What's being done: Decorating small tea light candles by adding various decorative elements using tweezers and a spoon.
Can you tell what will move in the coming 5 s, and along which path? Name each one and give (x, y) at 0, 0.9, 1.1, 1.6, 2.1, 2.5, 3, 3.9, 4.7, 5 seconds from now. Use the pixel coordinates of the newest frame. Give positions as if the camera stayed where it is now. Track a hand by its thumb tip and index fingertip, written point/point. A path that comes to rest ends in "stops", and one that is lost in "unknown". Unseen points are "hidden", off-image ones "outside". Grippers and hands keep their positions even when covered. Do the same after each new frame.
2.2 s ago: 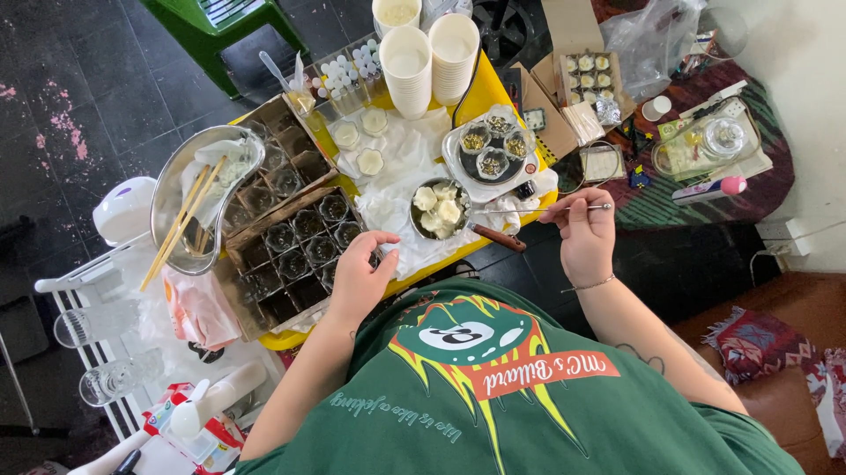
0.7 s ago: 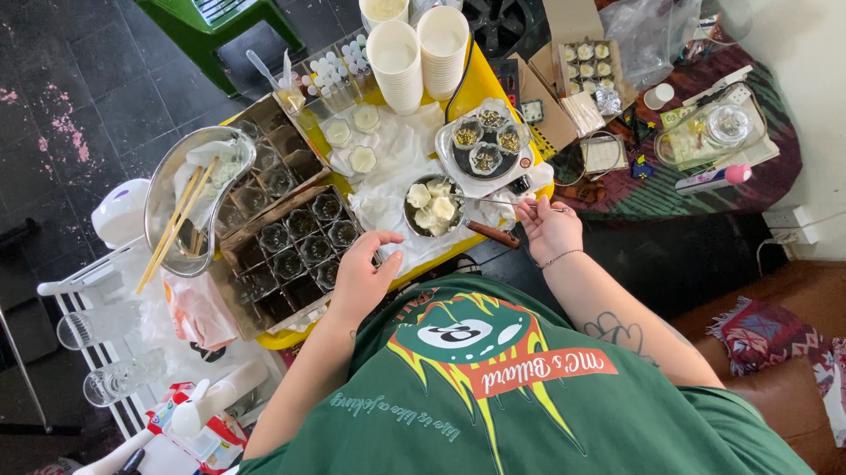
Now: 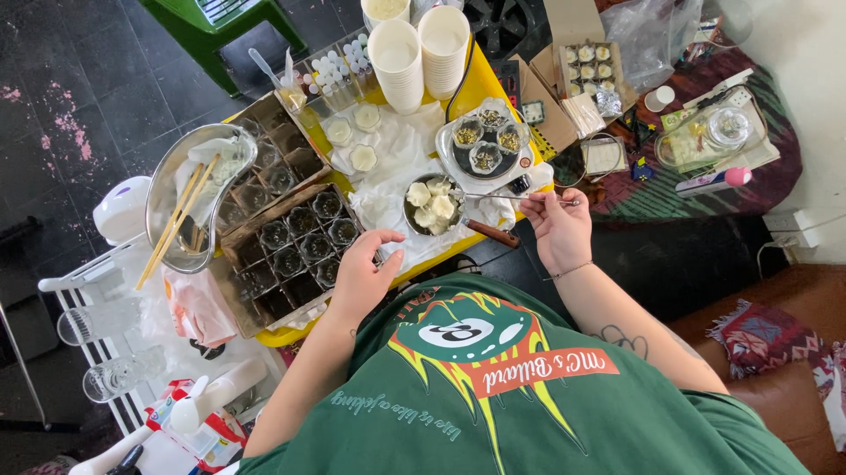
long thin metal spoon: (513, 198) (517, 205) (521, 205) (523, 202) (547, 196) (554, 197) (554, 198) (510, 193) (504, 201) (453, 218)
small flower-shaped glass candle holder: (493, 116) (493, 116) (493, 116) (493, 116) (490, 115) (486, 116) (482, 115) (373, 241) (381, 240) (379, 237)
left hand: (399, 254)/(400, 241) (400, 254)/(400, 239) (400, 254)/(401, 239) (400, 252)/(401, 239) (479, 126)/(488, 108) (474, 136)/(481, 111) (475, 133)/(473, 105) (366, 259)/(374, 231) (391, 251)/(363, 232) (389, 255)/(376, 222)
right hand: (553, 193)/(562, 194) (559, 194)/(566, 195) (562, 195)/(567, 194) (567, 187)/(570, 182) (596, 188)/(597, 181) (603, 189)/(604, 182) (608, 189)/(609, 182) (557, 173)/(560, 166) (553, 181)/(555, 171) (493, 201)/(484, 201)

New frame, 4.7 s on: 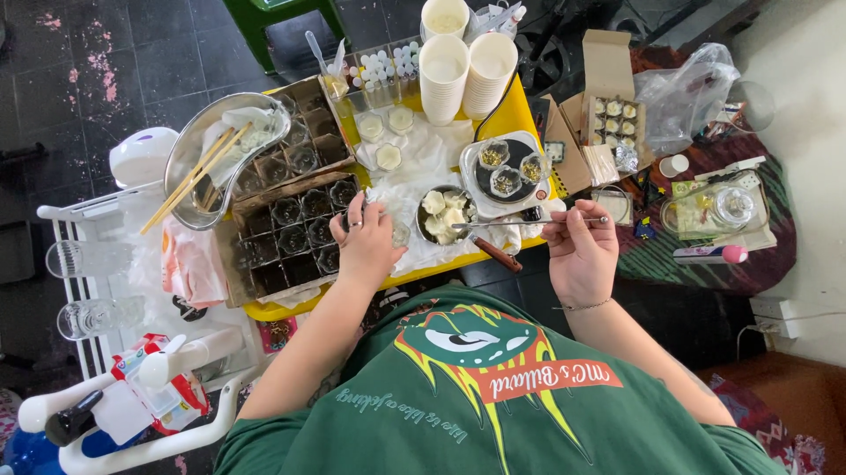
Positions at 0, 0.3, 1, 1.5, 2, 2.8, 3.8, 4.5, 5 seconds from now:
long thin metal spoon: (526, 223) (477, 228) (419, 232) (412, 237) (414, 233) (412, 242) (422, 238) (450, 231) (447, 228)
left hand: (403, 249)/(380, 224) (401, 251)/(396, 217) (396, 251)/(391, 220) (392, 251)/(390, 220) (392, 252)/(393, 217) (404, 249)/(377, 228) (407, 249)/(389, 227) (407, 255)/(387, 226) (401, 267)/(395, 233)
right hand: (578, 214)/(581, 206) (519, 220)/(511, 218) (447, 234)/(434, 235) (444, 245)/(440, 250) (442, 241)/(439, 245) (441, 256)/(437, 256) (453, 244)/(441, 243) (494, 226)/(491, 229) (490, 211)/(492, 216)

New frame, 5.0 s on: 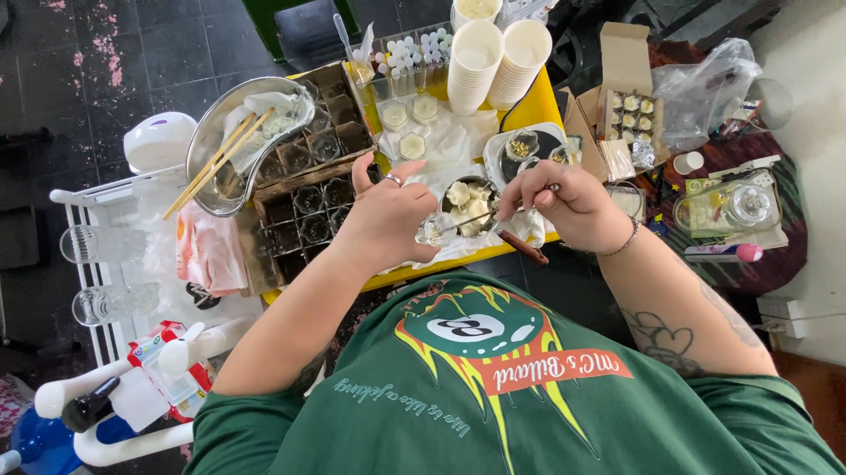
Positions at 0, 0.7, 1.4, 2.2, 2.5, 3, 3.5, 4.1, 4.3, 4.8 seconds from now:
long thin metal spoon: (486, 215) (494, 214) (494, 226) (476, 255) (479, 259) (505, 247) (519, 226) (529, 223) (538, 212) (536, 199)
small flower-shaped glass candle holder: (434, 231) (434, 231) (432, 217) (427, 220) (427, 222) (439, 219) (445, 220) (448, 223) stops
left hand: (430, 256)/(425, 220) (429, 257)/(424, 223) (432, 235)/(421, 205) (429, 227)/(417, 203) (428, 226)/(418, 204) (433, 229)/(423, 211) (442, 228)/(433, 208) (443, 221)/(436, 203) (449, 229)/(439, 203) (452, 252)/(439, 209)
right hand: (534, 197)/(532, 204) (546, 197)/(537, 201) (549, 247)/(538, 241) (512, 304)/(511, 290) (508, 307)/(514, 297) (553, 296)/(541, 280) (583, 247)/(564, 239) (600, 230)/(577, 223) (613, 217)/(586, 211) (609, 194)/(586, 192)

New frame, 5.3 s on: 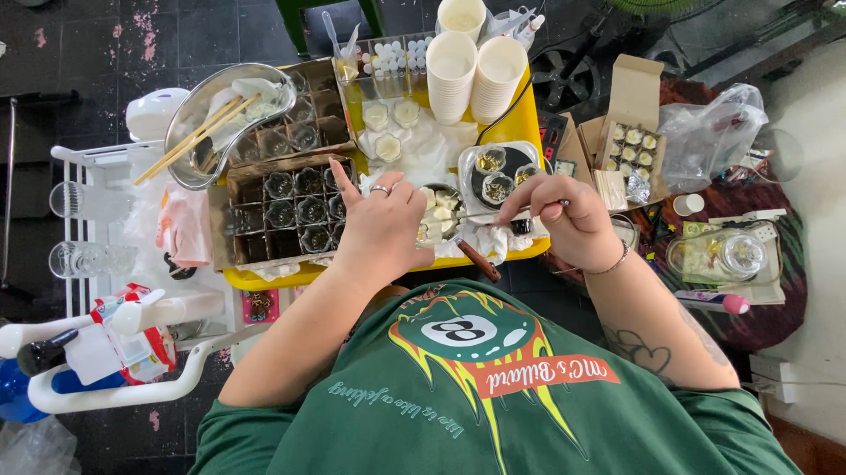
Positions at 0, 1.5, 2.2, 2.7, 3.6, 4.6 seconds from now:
long thin metal spoon: (489, 214) (475, 208) (486, 255) (482, 252) (480, 232) (477, 222)
small flower-shaped glass candle holder: (426, 230) (408, 233) (415, 217) (422, 215) (432, 200) (410, 218)
left hand: (426, 253)/(416, 208) (394, 267)/(398, 212) (406, 244)/(406, 205) (417, 222)/(412, 198) (416, 202)/(406, 196) (398, 240)/(395, 197)
right hand: (546, 207)/(535, 213) (547, 184)/(531, 195) (534, 298)/(526, 281) (516, 301)/(519, 286) (516, 282)/(517, 270) (538, 244)/(522, 243)

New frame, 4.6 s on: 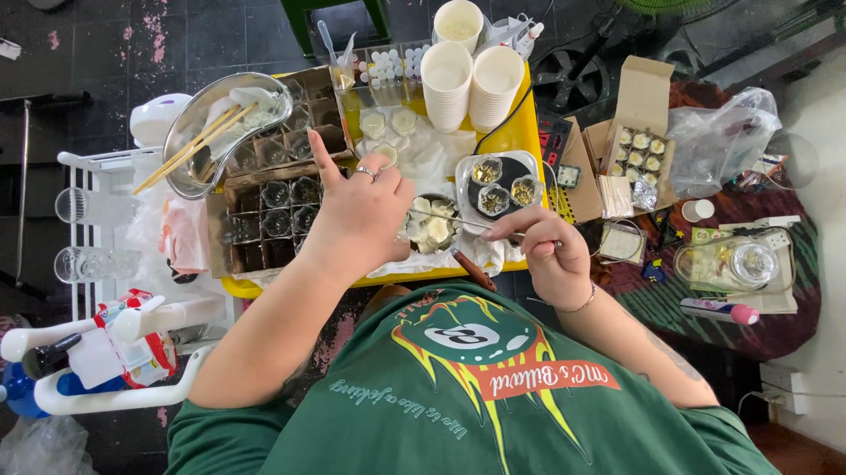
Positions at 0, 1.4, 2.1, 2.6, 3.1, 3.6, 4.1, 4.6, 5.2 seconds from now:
long thin metal spoon: (478, 227) (465, 226) (470, 218) (468, 220) (475, 220) (473, 221) (483, 220) (499, 237) (487, 232)
small flower-shaped glass candle holder: (411, 222) (404, 224) (408, 224) (407, 225) (407, 226) (408, 228) (355, 232) (299, 237) (299, 251)
left hand: (399, 244)/(395, 201) (405, 247)/(399, 208) (419, 234)/(411, 205) (414, 229)/(412, 199) (413, 239)/(417, 207) (407, 237)/(408, 207) (410, 242)/(402, 210) (309, 259)/(287, 233) (300, 266)/(286, 239)
right hand: (540, 250)/(524, 248) (521, 227)/(507, 234) (525, 218)/(511, 225) (519, 218)/(505, 226) (533, 209)/(518, 214) (519, 225)/(509, 226) (528, 229)/(517, 230) (544, 241)/(532, 245) (535, 235)/(523, 238)

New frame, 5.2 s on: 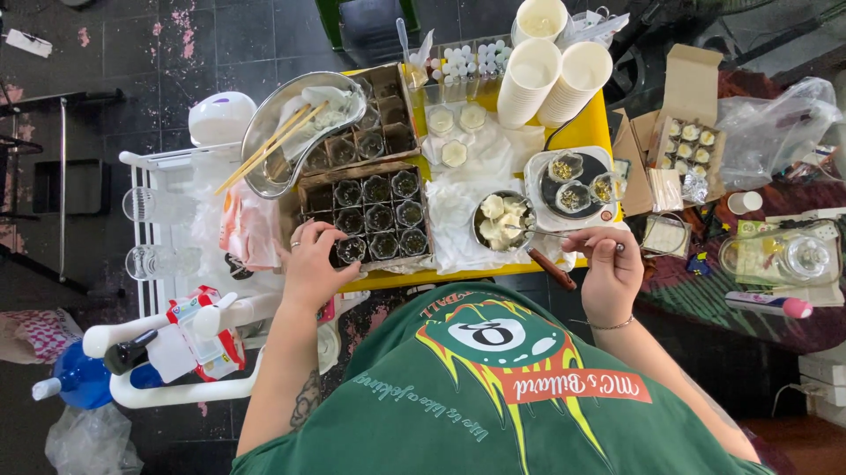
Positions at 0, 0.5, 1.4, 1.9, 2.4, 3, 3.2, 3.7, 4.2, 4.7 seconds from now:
long thin metal spoon: (555, 235) (572, 244) (583, 257) (583, 257) (583, 252) (501, 244) (510, 238) (536, 241) (514, 240) (467, 223)
small flower-shaped glass candle holder: (349, 251) (352, 228) hidden hidden hidden hidden hidden (344, 244) stops
small flower-shaped glass candle holder: (564, 169) (564, 169) (556, 168) (548, 163) (444, 202) (441, 231) stops
left hand: (356, 267)/(342, 241) (374, 237)/(366, 218) (524, 185)/(558, 157) (524, 187)/(541, 154) (434, 226)/(438, 192) (422, 249)/(447, 226) (419, 235)/(451, 226) (456, 254)/(417, 221) (432, 251)/(439, 219) (452, 244)/(436, 217)
right hand: (608, 239)/(593, 241) (625, 261)/(609, 260) (631, 291)/(612, 288) (633, 287)/(613, 285) (636, 276)/(616, 275) (539, 256)/(537, 264) (561, 254)/(552, 259) (587, 255)/(575, 258) (559, 251)/(552, 259) (487, 238)/(486, 235)

